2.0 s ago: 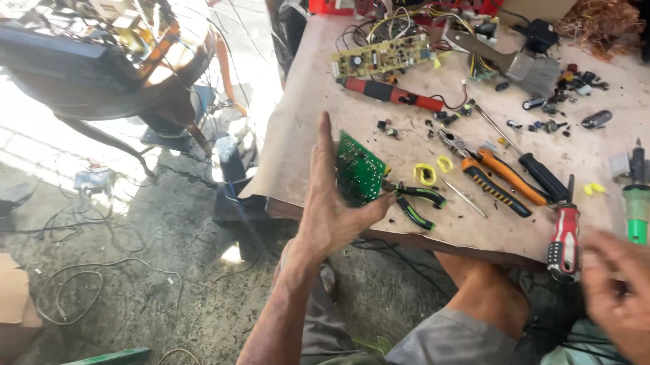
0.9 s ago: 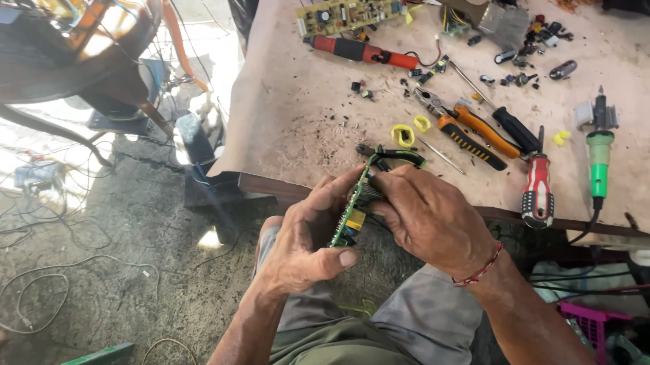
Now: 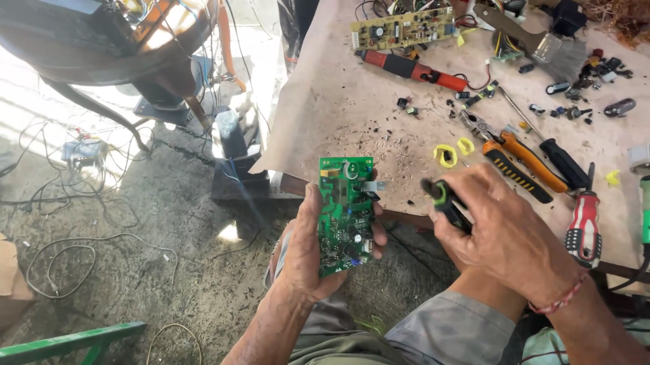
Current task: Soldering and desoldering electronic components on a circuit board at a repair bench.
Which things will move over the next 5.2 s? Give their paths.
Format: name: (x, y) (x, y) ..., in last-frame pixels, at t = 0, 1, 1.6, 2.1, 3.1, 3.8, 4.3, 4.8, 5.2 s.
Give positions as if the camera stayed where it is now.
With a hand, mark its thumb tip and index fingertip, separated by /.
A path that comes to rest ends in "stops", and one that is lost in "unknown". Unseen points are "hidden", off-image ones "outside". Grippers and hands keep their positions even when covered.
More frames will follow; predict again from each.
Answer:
green circuit board: (346, 214) (358, 220) (368, 215) (376, 210) (381, 209) (399, 183) (417, 168) (440, 128) (438, 98)
green and black side cutters: (447, 203) (421, 194) (415, 205) (420, 213) (428, 208) (438, 182) (454, 176) (471, 148) (475, 121)
small silver heat sink: (372, 187) (381, 193) (383, 199) (390, 202) (394, 196) (412, 178) (423, 160) (440, 149) (453, 141)
left hand: (312, 189)/(371, 186) (338, 199)/(384, 212) (367, 202)/(382, 218) (375, 222)/(382, 186) (378, 241)/(378, 178) (398, 183)/(412, 186) (423, 190)/(421, 139) (436, 158)/(445, 89) (441, 126)/(427, 57)
right hand: (435, 219)/(433, 178) (442, 188)/(430, 154) (432, 192)/(432, 196) (432, 225)/(433, 213) (436, 218)/(431, 195) (448, 165)/(455, 166) (441, 191)/(434, 167) (462, 162)/(452, 178) (465, 135)/(466, 119)

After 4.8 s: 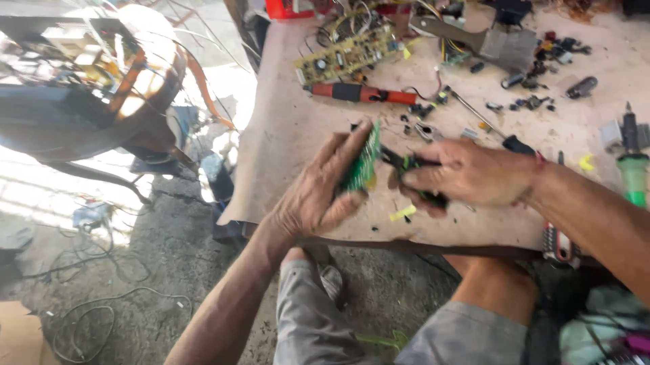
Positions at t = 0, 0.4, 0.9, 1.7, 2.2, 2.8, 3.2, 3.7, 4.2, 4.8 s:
green circuit board: (363, 162) (367, 126) (318, 179) (311, 179) (310, 181) (309, 184) (312, 184) stops
green and black side cutters: (411, 167) (433, 140) (436, 154) (429, 151) (385, 176) (344, 218) (347, 224) stops
small silver heat sink: (384, 173) (398, 162) (414, 148) stops
left hand: (360, 195)/(364, 121) (375, 153)/(349, 89) (333, 230)/(294, 163) (287, 156)/(332, 152) (290, 167)/(334, 158) (286, 173)/(335, 161) (311, 185)/(332, 166) (302, 177)/(335, 170) (297, 176)/(340, 169) (291, 172)/(337, 166)
right hand: (407, 182)/(403, 199) (415, 148)/(414, 132) (457, 149)/(439, 121) (477, 136)/(458, 109) (425, 176)/(434, 153) (404, 208)/(397, 179) (406, 210)/(402, 179) (409, 212)/(402, 179) (406, 217)/(403, 186) (416, 222)/(414, 188)

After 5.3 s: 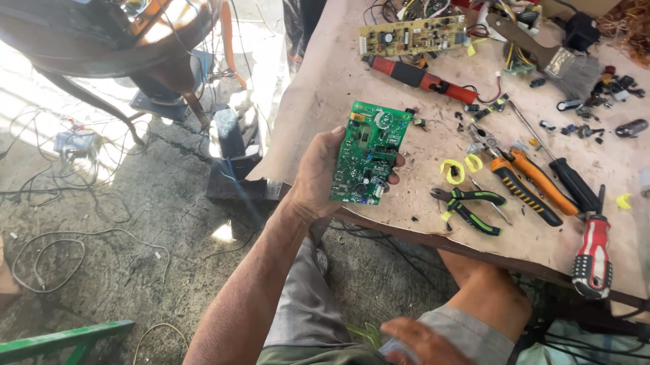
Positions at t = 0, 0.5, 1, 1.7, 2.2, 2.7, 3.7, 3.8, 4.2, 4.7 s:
small black electronic component: (429, 359) (429, 359) (429, 359) hidden hidden (524, 279) (487, 189) (487, 188) (500, 193) hidden
left hand: (344, 129)/(392, 132) (343, 129)/(392, 135) (340, 127)/(386, 131) (346, 125)/(394, 132) (346, 130)/(384, 131) (352, 120)/(388, 127) (359, 166)/(352, 133) (339, 130)/(383, 137) (342, 130)/(386, 133) (344, 128)/(385, 131)
right hand: (392, 352)/(383, 324) (446, 298)/(458, 275) (428, 315)/(436, 296) outside/(415, 359) outside (527, 282)/(533, 256) (494, 194)/(496, 167) (493, 193)/(495, 167) (510, 199)/(513, 171) (544, 177)/(527, 155)

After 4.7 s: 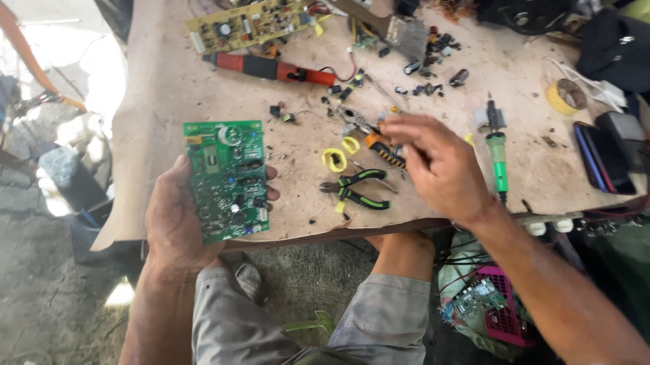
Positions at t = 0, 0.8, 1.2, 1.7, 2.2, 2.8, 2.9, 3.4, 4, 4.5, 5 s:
green circuit board: (227, 180) (230, 171) (227, 175) (216, 171) (209, 168) (204, 165) (202, 164) (204, 167) (206, 167) (217, 167) (218, 171)
left hand: (188, 157)/(244, 144) (184, 149)/(245, 140) (181, 151)/(243, 138) (167, 147)/(232, 134) (143, 146)/(224, 130) (146, 146)/(219, 134) (144, 146)/(218, 135) (151, 147)/(226, 146) (149, 147)/(230, 146) (153, 145)/(239, 140) (152, 148)/(234, 135)
right hand: (407, 147)/(387, 131) (382, 303)/(372, 277) (385, 235)/(393, 218) (389, 221)/(392, 206) (385, 232)/(397, 211) (328, 256)/(320, 248) (304, 215)/(298, 208) (255, 188)/(246, 181) (254, 192)/(244, 185) (264, 197)/(256, 185) (263, 228)/(266, 194)

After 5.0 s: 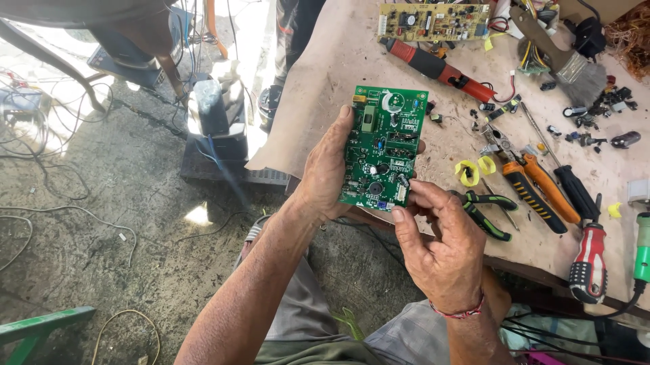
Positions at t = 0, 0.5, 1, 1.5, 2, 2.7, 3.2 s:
green circuit board: (384, 148) (394, 151) (403, 149) (410, 172) (406, 178) (421, 236) (427, 241)
left hand: (349, 109)/(406, 122) (358, 111)/(389, 118) (376, 125)/(392, 132) (421, 207)/(428, 140) (415, 207)/(429, 144) (365, 200)/(426, 185) (407, 229)/(430, 189)
right hand: (398, 214)/(414, 185) (400, 216)/(414, 193) (431, 203)/(439, 193) (452, 213)/(446, 207) (444, 216)/(439, 211) (472, 249)/(467, 242) (481, 245)/(476, 239)

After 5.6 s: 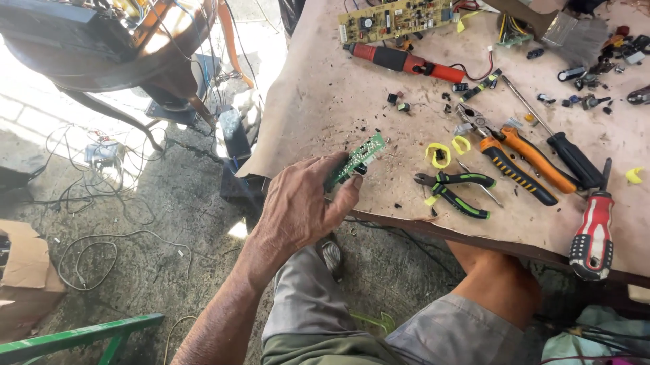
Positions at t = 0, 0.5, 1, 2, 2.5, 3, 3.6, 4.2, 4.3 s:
green soldering iron: hidden hidden (538, 326) (433, 274) (432, 275) (431, 274) (429, 273) (423, 273) (421, 272)
left hand: (360, 183)/(348, 155) (349, 157)/(364, 192) (369, 189)/(357, 140) (364, 201)/(343, 146) stops

